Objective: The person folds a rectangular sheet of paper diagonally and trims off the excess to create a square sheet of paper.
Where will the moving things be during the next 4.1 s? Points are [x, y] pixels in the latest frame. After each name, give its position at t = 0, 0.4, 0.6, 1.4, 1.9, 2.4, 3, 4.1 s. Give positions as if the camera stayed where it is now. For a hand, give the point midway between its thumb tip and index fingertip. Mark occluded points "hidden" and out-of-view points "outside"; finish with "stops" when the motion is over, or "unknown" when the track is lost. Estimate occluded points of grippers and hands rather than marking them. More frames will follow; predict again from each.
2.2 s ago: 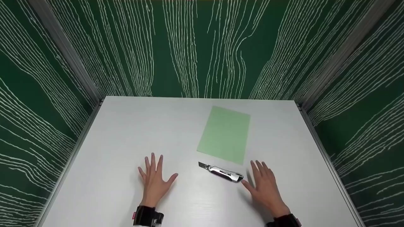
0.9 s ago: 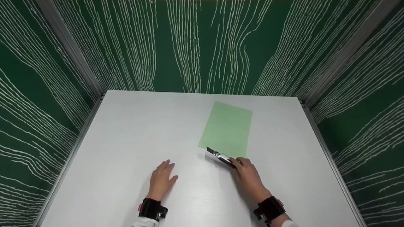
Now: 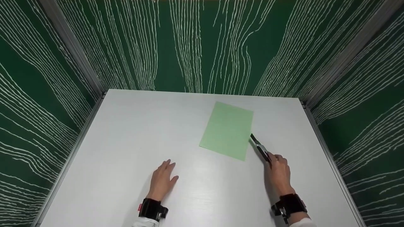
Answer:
silver and black utility knife: [263, 152] [274, 153] [276, 154] [277, 158] stops
light green sheet of paper: [227, 130] [227, 130] [227, 130] [227, 130] [227, 130] [227, 130] [218, 135] [199, 150]
left hand: [184, 168] [184, 168] [184, 168] [184, 168] [184, 168] [184, 168] [185, 168] [211, 171]
right hand: [276, 156] [285, 156] [286, 157] [286, 160] [270, 154] [239, 156] [237, 159] [232, 168]

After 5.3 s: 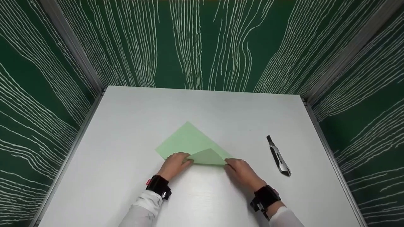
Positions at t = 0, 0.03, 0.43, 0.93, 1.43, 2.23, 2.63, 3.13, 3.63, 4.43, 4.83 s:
left hand: [200, 158] [200, 157] [196, 153] [195, 152] [194, 153] [193, 148] stops
right hand: [234, 162] [234, 162] [237, 158] [237, 155] [226, 158] [219, 163] [216, 164] [216, 165] [215, 167] [238, 158] [239, 164]

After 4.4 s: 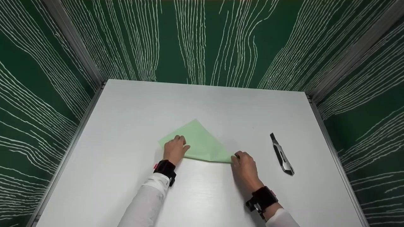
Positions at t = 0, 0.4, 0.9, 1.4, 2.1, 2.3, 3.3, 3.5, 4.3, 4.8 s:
left hand: [195, 144] [195, 145] [194, 146] [197, 143] [204, 146] [204, 146] [210, 148] stops
right hand: [240, 156] [242, 162] [243, 169] [242, 169] [246, 156] [246, 154] [246, 159] [246, 160] [246, 162] [234, 159]

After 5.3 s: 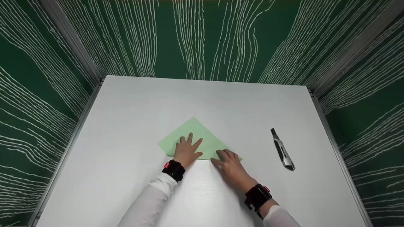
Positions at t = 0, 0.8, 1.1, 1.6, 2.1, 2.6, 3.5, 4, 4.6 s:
left hand: [210, 145] [209, 145] [209, 145] [209, 144] [209, 145] [209, 145] [209, 145] [209, 143] [199, 147]
right hand: [224, 161] [223, 162] [223, 161] [230, 160] [244, 162] [251, 163] [229, 165] [224, 167] [222, 165]

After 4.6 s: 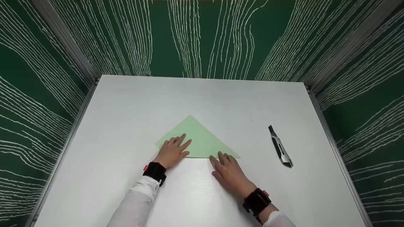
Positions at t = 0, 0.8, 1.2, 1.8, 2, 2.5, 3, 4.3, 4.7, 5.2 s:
light green sheet of paper: [193, 140] [193, 140] [195, 138] [195, 139] [195, 139] [195, 139] [195, 139] [198, 138] [201, 133] [205, 130]
left hand: [197, 146] [215, 164] [207, 158] [199, 157] [198, 156] [197, 156] [189, 147] [180, 141] [181, 129] [189, 129]
right hand: [220, 163] [219, 162] [223, 160] [228, 161] [234, 161] [244, 162] [246, 163] [246, 162] [242, 150] [237, 131]

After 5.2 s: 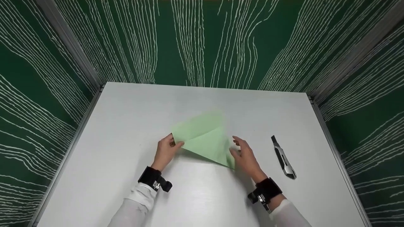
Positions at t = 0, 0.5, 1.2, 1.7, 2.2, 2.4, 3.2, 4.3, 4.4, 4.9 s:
light green sheet of paper: [207, 139] [216, 138] [215, 141] [221, 148] [219, 149] stops
left hand: [192, 138] [199, 136] [196, 142] [197, 138] [194, 138] [193, 138] [198, 137] [209, 144] [214, 145] [219, 147]
right hand: [240, 141] [237, 128] [240, 136] [243, 135] [246, 135] [246, 136] [245, 134] [237, 135] [234, 135] [227, 138]

